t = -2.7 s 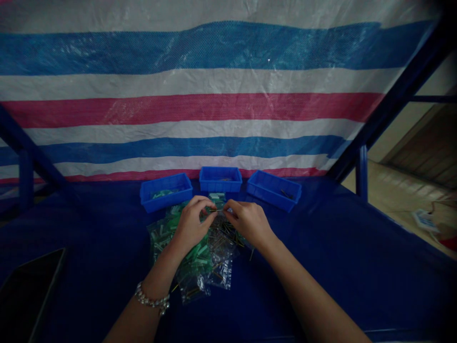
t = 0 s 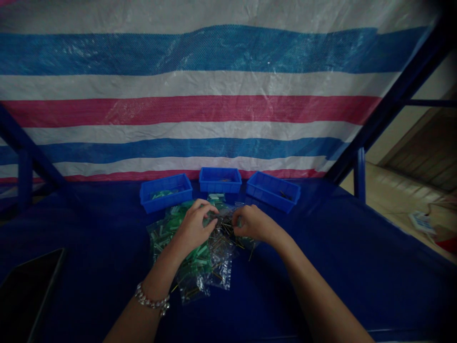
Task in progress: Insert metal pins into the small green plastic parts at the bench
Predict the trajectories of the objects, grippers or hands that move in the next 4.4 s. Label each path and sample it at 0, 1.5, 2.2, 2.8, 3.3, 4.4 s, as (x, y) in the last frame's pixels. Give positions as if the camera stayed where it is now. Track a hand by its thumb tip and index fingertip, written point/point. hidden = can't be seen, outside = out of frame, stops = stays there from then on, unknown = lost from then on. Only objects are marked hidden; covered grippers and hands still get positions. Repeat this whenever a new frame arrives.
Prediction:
left hand: (214, 220)/(219, 216) (216, 214)/(218, 214) stops
right hand: (237, 229)/(233, 229) (227, 217)/(226, 213) (227, 215)/(226, 213) (227, 215)/(226, 214) (226, 214)/(226, 214) (227, 214)/(223, 209)

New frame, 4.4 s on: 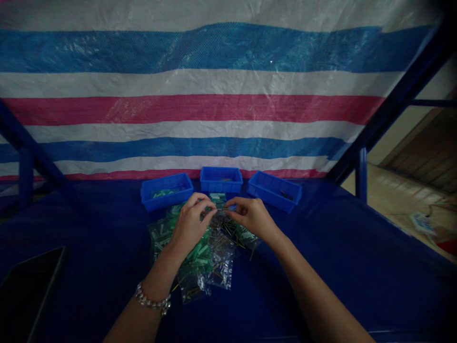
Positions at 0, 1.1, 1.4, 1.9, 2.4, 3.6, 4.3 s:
thin metal pin: (221, 210) (221, 209) (245, 185) hidden hidden hidden hidden
small clear bag of green plastic parts: (248, 235) (248, 235) (248, 235) (248, 235) (248, 235) (229, 214) (221, 210)
right hand: (228, 213)/(224, 209) (229, 211)/(227, 209) (245, 191)/(244, 195) (273, 188)/(267, 190) (248, 194)/(250, 201) (234, 203)/(237, 206) (224, 215)/(223, 216)

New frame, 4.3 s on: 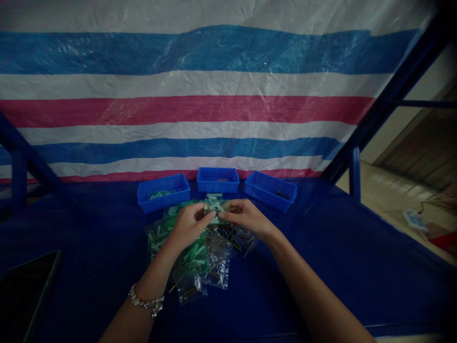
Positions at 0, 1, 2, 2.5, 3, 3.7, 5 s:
small clear bag of green plastic parts: (216, 211) (218, 205) (218, 202) (219, 202) (218, 202) (218, 203) (217, 207)
left hand: (215, 214)/(215, 218) (207, 203)/(209, 214) (210, 207)/(209, 214) (208, 203)/(211, 217) (208, 201)/(213, 217) (208, 200)/(213, 217) (213, 210)/(211, 213)
right hand: (220, 216)/(219, 216) (224, 209)/(228, 210) (225, 204)/(229, 207) (224, 204)/(227, 205) (224, 204)/(226, 206) (224, 205)/(224, 206) (234, 210)/(223, 187)

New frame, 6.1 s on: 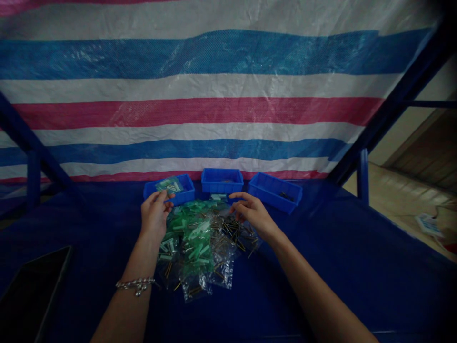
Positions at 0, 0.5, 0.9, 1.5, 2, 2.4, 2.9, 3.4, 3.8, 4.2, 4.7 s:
small clear bag of metal pins: (216, 221) (216, 221) (213, 222) (217, 208) (215, 212) stops
left hand: (170, 190)/(167, 193) (177, 190)/(178, 189) (188, 193)/(189, 194) (212, 207)/(213, 209) (213, 212)/(212, 215) (212, 212)/(211, 212) (216, 215)/(211, 217) (214, 209)/(211, 215) (215, 210)/(212, 215) stops
right hand: (233, 205)/(229, 198) (223, 219)/(231, 232) (217, 221)/(220, 231) (221, 206)/(224, 212) (218, 210)/(220, 215) (216, 215)/(215, 212) (217, 213)/(219, 214) (216, 212)/(216, 214) (217, 211)/(218, 217) (217, 213)/(218, 216) (218, 213)/(224, 216)

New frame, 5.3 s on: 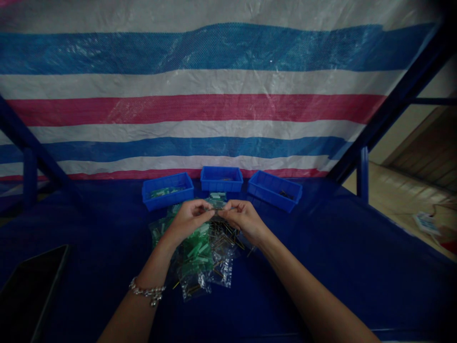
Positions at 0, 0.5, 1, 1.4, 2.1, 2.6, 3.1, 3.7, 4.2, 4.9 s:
left hand: (216, 213)/(215, 213) (212, 208)/(207, 211) (209, 209)/(211, 209) (202, 195)/(208, 194) (213, 210)/(213, 212) (215, 210)/(215, 213) (213, 208)/(212, 209) (209, 204)/(209, 206) (211, 205)/(211, 211) (211, 207)/(210, 215)
right hand: (218, 213)/(226, 215) (226, 197)/(225, 208) (219, 208)/(221, 216) (220, 208)/(223, 211) (216, 212)/(219, 211) (217, 212)/(223, 214) (222, 205)/(227, 209) (222, 206)/(224, 211) (223, 210)/(224, 215) (222, 211)/(224, 213)

